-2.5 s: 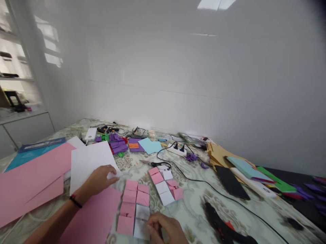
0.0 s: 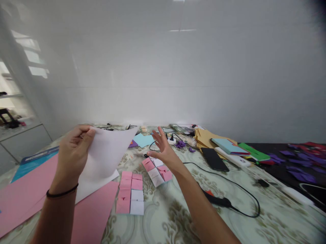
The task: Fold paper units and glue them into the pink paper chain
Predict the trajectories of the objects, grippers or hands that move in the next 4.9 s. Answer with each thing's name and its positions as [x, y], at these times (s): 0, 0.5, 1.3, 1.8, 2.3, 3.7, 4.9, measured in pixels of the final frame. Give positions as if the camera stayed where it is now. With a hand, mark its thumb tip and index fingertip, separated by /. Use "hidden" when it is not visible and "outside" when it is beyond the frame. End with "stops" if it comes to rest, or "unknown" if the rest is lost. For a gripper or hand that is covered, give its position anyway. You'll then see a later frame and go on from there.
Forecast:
white paper sheet: hidden [127, 160] [168, 168] [152, 188] [150, 180] [158, 166] [159, 177]
right hand: [146, 151]/[157, 126] [152, 154]/[148, 150] [193, 157]/[191, 159] [173, 170]/[171, 170] unknown

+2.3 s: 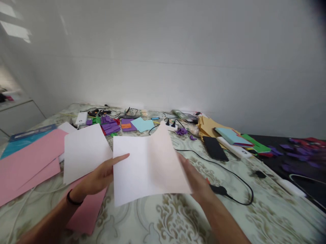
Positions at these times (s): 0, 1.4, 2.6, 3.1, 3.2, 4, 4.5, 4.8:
white paper sheet: [149, 167] [163, 156] [165, 170] [165, 181] [166, 182] [162, 182] [160, 177] [158, 176]
left hand: [122, 173]/[129, 154] [142, 130]/[135, 112] [135, 133]/[137, 123] [135, 134]/[134, 122] [134, 135]/[134, 123] [135, 135]/[136, 122] [137, 134]/[136, 135] [132, 130]/[128, 141]

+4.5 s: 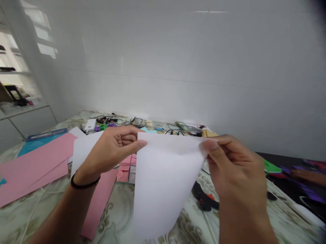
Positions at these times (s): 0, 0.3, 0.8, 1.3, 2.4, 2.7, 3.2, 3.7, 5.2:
white paper sheet: [164, 182] [163, 181] [168, 179] [167, 166] [169, 148] [168, 142] [158, 134] [174, 152] [173, 160]
left hand: [146, 142]/[144, 143] [142, 138]/[138, 148] [149, 145]/[137, 153] [149, 144]/[139, 154] [153, 144]/[141, 153] [151, 139]/[146, 146] [141, 131]/[136, 120] [153, 142]/[153, 140] [152, 142]/[141, 156]
right hand: [204, 139]/[203, 145] [196, 138]/[192, 140] [192, 138]/[192, 143] [192, 135]/[191, 137] [189, 135]/[189, 138] [184, 138]/[184, 144] [184, 144]/[191, 119] [187, 144]/[186, 142] [194, 138]/[190, 137]

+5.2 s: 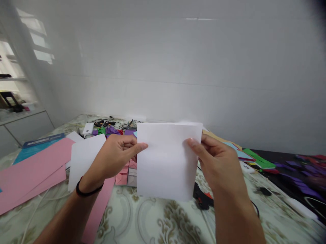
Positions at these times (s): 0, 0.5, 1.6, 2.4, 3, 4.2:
white paper sheet: [167, 160] [164, 171] [160, 178] [165, 153] [157, 144] [161, 150]
left hand: [147, 144]/[137, 158] [146, 141]/[144, 127] [144, 147]/[143, 137] [147, 148]/[138, 154] [140, 139]/[134, 148] [141, 142]/[134, 151]
right hand: [186, 138]/[183, 138] [179, 140]/[180, 149] [184, 137]/[182, 143] [188, 132]/[185, 135] [175, 141]/[177, 146] [184, 134]/[183, 135]

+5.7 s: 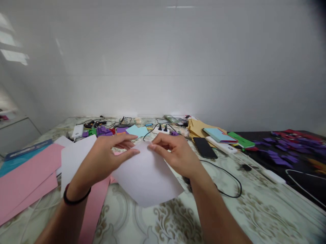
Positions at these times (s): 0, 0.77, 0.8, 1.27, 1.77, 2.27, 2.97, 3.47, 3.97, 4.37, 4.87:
white paper sheet: [145, 174] [99, 145] [98, 144] [113, 145] [115, 147] [144, 174] [147, 156] [144, 158] [146, 157] [152, 157] [147, 163]
left hand: [138, 149]/[138, 138] [69, 119]/[66, 117] [71, 118]/[67, 117] [97, 115]/[92, 120] [101, 117]/[99, 124] [146, 159]/[145, 164] [136, 152]/[149, 147] [131, 146]/[134, 145] [134, 153]/[145, 155] [134, 158]/[149, 160] [131, 141]/[131, 133]
right hand: [150, 145]/[154, 153] [165, 135]/[167, 141] [164, 135]/[164, 137] [146, 141]/[137, 128] [147, 141]/[135, 140] [157, 153]/[158, 156] [175, 136]/[173, 138] [169, 134]/[168, 134] [175, 139]/[176, 139] [177, 141]/[176, 139] [162, 134]/[162, 135]

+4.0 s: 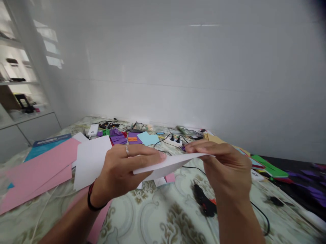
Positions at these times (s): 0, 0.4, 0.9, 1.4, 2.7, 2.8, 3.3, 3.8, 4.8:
white paper sheet: [167, 165] [175, 167] [164, 172] [162, 174] [153, 174] [146, 165] [143, 163] [151, 172] [154, 164]
left hand: [156, 160]/[168, 164] [157, 164]/[173, 169] [151, 147]/[151, 140] [149, 146]/[150, 141] [138, 142]/[141, 146] [126, 134]/[127, 137] [142, 141]/[142, 144] [152, 158]/[153, 161] [144, 145]/[146, 148]
right hand: [200, 153]/[200, 153] [201, 155]/[200, 153] [183, 146]/[181, 146] [185, 142]/[182, 144] [163, 162]/[168, 170] [167, 161]/[173, 169] [159, 153]/[158, 151] [160, 164]/[159, 166] [170, 154]/[168, 158]

